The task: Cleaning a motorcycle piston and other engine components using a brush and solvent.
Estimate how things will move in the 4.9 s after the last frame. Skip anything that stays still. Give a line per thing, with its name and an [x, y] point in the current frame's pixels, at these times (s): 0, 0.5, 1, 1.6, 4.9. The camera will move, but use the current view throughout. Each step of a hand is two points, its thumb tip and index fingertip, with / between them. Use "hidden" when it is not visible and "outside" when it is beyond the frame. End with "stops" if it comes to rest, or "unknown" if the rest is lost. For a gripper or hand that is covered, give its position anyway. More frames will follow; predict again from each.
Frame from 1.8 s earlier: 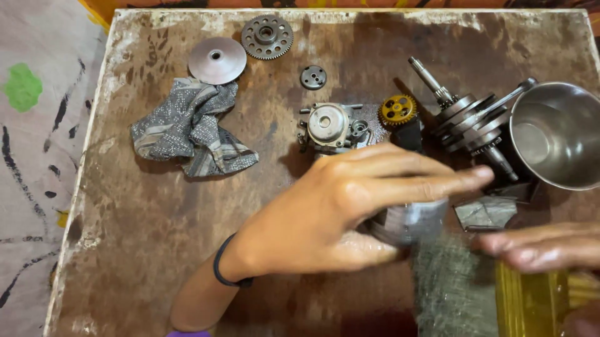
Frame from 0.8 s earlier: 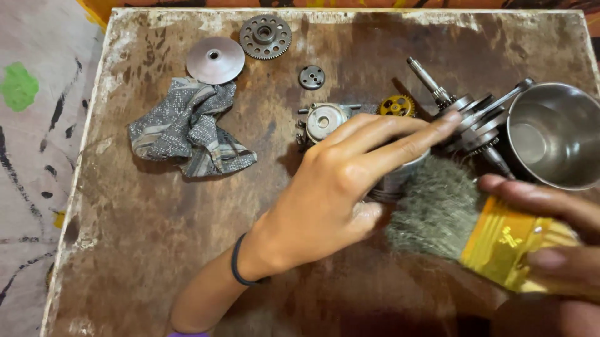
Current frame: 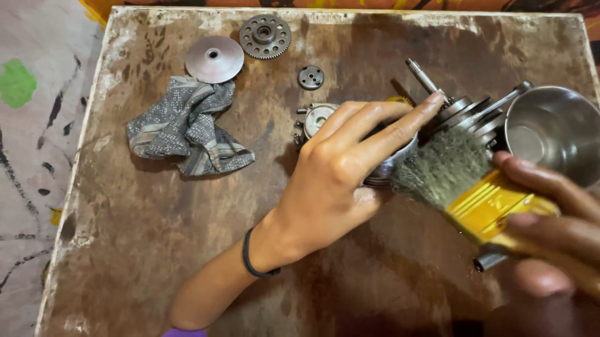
silver metal piston: [392, 157] [392, 157] [398, 163] [401, 165] [382, 165]
paintbrush with yellow ferrule: [487, 204] [472, 221] [498, 201] [513, 165] [511, 215]
left hand: [365, 177]/[439, 97] [357, 174]/[443, 102] [371, 177]/[445, 114] [400, 174]/[445, 114] [398, 175]/[385, 128]
right hand: [548, 277]/[522, 222] [539, 286]/[503, 228] [570, 211]/[534, 210] [586, 195]/[534, 173] [596, 264]/[546, 215]

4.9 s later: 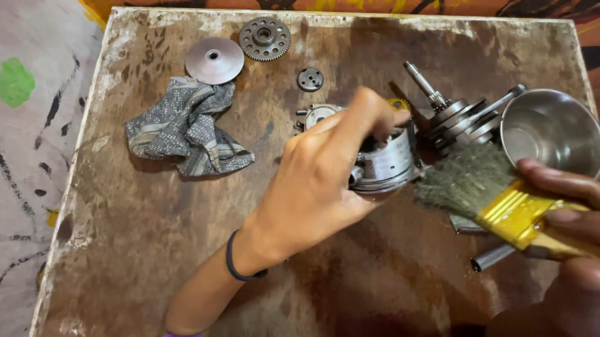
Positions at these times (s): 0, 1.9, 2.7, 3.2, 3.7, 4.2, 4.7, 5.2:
silver metal piston: [382, 161] [413, 189] [399, 158] [393, 163] [395, 144] [399, 148] [402, 145] [407, 148]
paintbrush with yellow ferrule: [508, 211] [542, 182] [521, 181] [502, 185] [484, 196] [497, 187] [497, 195] [509, 199]
left hand: [398, 172]/[385, 124] [415, 219]/[420, 153] [421, 197]/[429, 136] [370, 179]/[392, 141] [368, 167]/[398, 126] [374, 167]/[402, 127] [381, 173]/[415, 134] [388, 183]/[424, 140]
right hand: [591, 257]/[543, 211] [571, 192]/[558, 137] [572, 235]/[540, 213] [560, 250]/[525, 205] [503, 272]/[501, 215] [505, 246]/[521, 209] [493, 285]/[504, 251] [496, 278]/[503, 238]

